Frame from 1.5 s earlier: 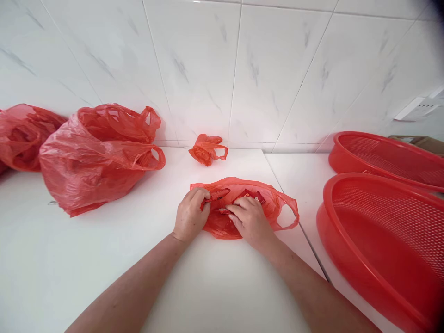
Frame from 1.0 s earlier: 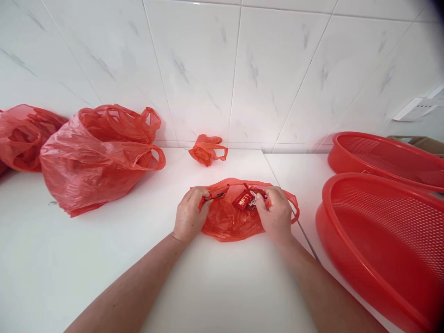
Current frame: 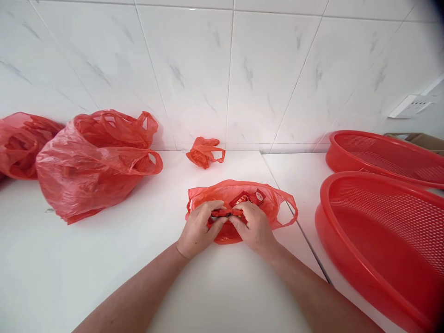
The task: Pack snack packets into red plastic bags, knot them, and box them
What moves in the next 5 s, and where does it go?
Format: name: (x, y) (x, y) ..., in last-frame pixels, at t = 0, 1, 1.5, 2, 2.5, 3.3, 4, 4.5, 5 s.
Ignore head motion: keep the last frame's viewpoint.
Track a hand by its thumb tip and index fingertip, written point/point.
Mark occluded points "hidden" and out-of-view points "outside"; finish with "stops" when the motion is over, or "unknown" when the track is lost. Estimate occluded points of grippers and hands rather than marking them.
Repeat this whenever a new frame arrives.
red plastic bag: (237, 209) (237, 212) (236, 212) (234, 211) (235, 211) (236, 207) (229, 218) (240, 240) (237, 259)
red, white and yellow snack packet: (225, 214) (234, 210) (227, 212) (227, 212) (227, 212) (227, 212) (221, 210) hidden hidden
left hand: (221, 216)/(223, 205) (204, 201)/(206, 193) (204, 200)/(206, 192) (200, 200)/(203, 190) (191, 202)/(186, 183) (165, 186)/(171, 178) (205, 213)/(212, 194) (205, 214)/(217, 210) (233, 219)/(233, 229)
right hand: (232, 215)/(232, 215) (254, 208)/(250, 193) (257, 203)/(253, 205) (268, 197)/(263, 191) (276, 210)/(286, 207) (295, 201)/(288, 195) (264, 212)/(258, 206) (291, 200)/(289, 202) (256, 215)/(239, 204)

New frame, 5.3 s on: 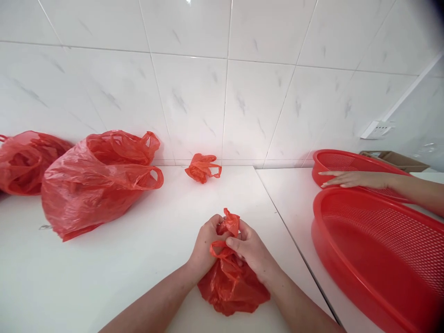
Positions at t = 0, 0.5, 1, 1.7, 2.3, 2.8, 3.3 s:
red plastic bag: (232, 276) (236, 276) (236, 271) (238, 270) (233, 224) (235, 225) (144, 265)
left hand: (232, 234)/(227, 233) (232, 233)/(235, 238) (226, 226)/(222, 234) (229, 239)/(231, 242) (190, 209)/(190, 212) (210, 225)/(200, 199) (139, 248)/(142, 245)
right hand: (226, 237)/(223, 225) (242, 223)/(239, 228) (242, 239)/(238, 226) (248, 236)/(242, 225) (274, 213)/(280, 209) (251, 221)/(249, 207) (230, 240)/(221, 241)

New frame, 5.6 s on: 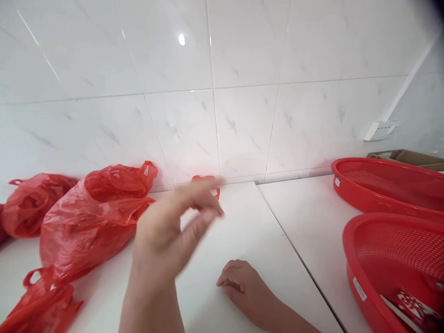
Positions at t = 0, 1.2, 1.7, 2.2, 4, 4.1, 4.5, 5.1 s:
red plastic bag: (206, 184) (240, 225) (239, 222) (243, 235) (234, 253) (235, 256) stops
left hand: (207, 210)/(207, 187) (203, 227)/(205, 230) (203, 222)/(201, 222) (217, 239)/(222, 224) unknown
right hand: (228, 286)/(218, 290) (279, 235)/(277, 230) (277, 224)/(270, 223) (263, 238)/(266, 240) (254, 248)/(249, 245) (260, 246)/(253, 246) (261, 261)/(251, 250) (262, 233)/(256, 234)

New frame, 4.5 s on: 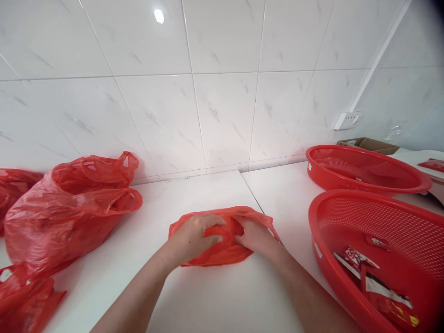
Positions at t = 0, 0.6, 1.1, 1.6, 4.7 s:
red plastic bag: (221, 237) (220, 236) (222, 238) (220, 246) (208, 240)
left hand: (217, 236)/(226, 227) (203, 243)/(214, 224) (217, 261)/(225, 258) (202, 236)/(208, 224) (185, 219)/(187, 212)
right hand: (240, 237)/(233, 229) (242, 213)/(237, 215) (236, 231)/(235, 226) (235, 224)/(231, 215) (335, 267)/(331, 262)

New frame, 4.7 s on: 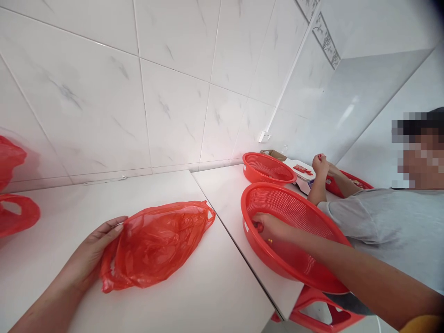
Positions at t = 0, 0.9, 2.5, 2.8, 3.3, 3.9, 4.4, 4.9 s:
red, white and yellow snack packet: hidden (167, 232) (166, 247) stops
small orange-red wrapped candy: hidden hidden (259, 188) (223, 201) (171, 222) (178, 221) stops
right hand: (259, 235)/(258, 232) (157, 249)/(152, 232) (255, 190)/(258, 187) (182, 243)/(176, 234) (176, 224)/(176, 229) (185, 219)/(181, 222) (184, 219)/(186, 228) (186, 217)/(193, 227)

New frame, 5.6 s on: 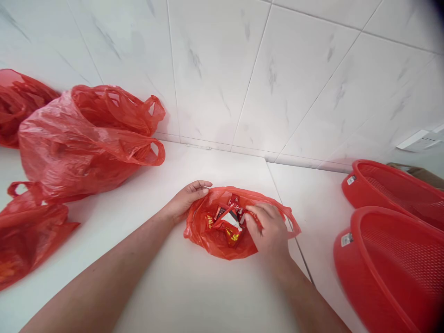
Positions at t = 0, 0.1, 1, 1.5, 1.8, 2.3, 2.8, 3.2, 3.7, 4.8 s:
red, white and yellow snack packet: (231, 225) (230, 224) (229, 226) (229, 227) (229, 227) (221, 230) (212, 238) stops
red KitKat packet: (234, 205) (234, 205) (234, 205) (234, 205) (234, 205) (234, 205) (237, 211) (252, 208) hidden hidden
small red and gold wrapped candy: (210, 220) (210, 220) (210, 225) (257, 213) hidden hidden hidden hidden hidden hidden
right hand: (249, 215)/(245, 208) (236, 225)/(233, 212) (208, 224)/(209, 226) (260, 210)/(258, 211) (257, 212)/(255, 202) (227, 231)/(228, 228) (240, 219)/(237, 206) (254, 214)/(256, 209) (236, 218)/(232, 212) (218, 233)/(218, 223)

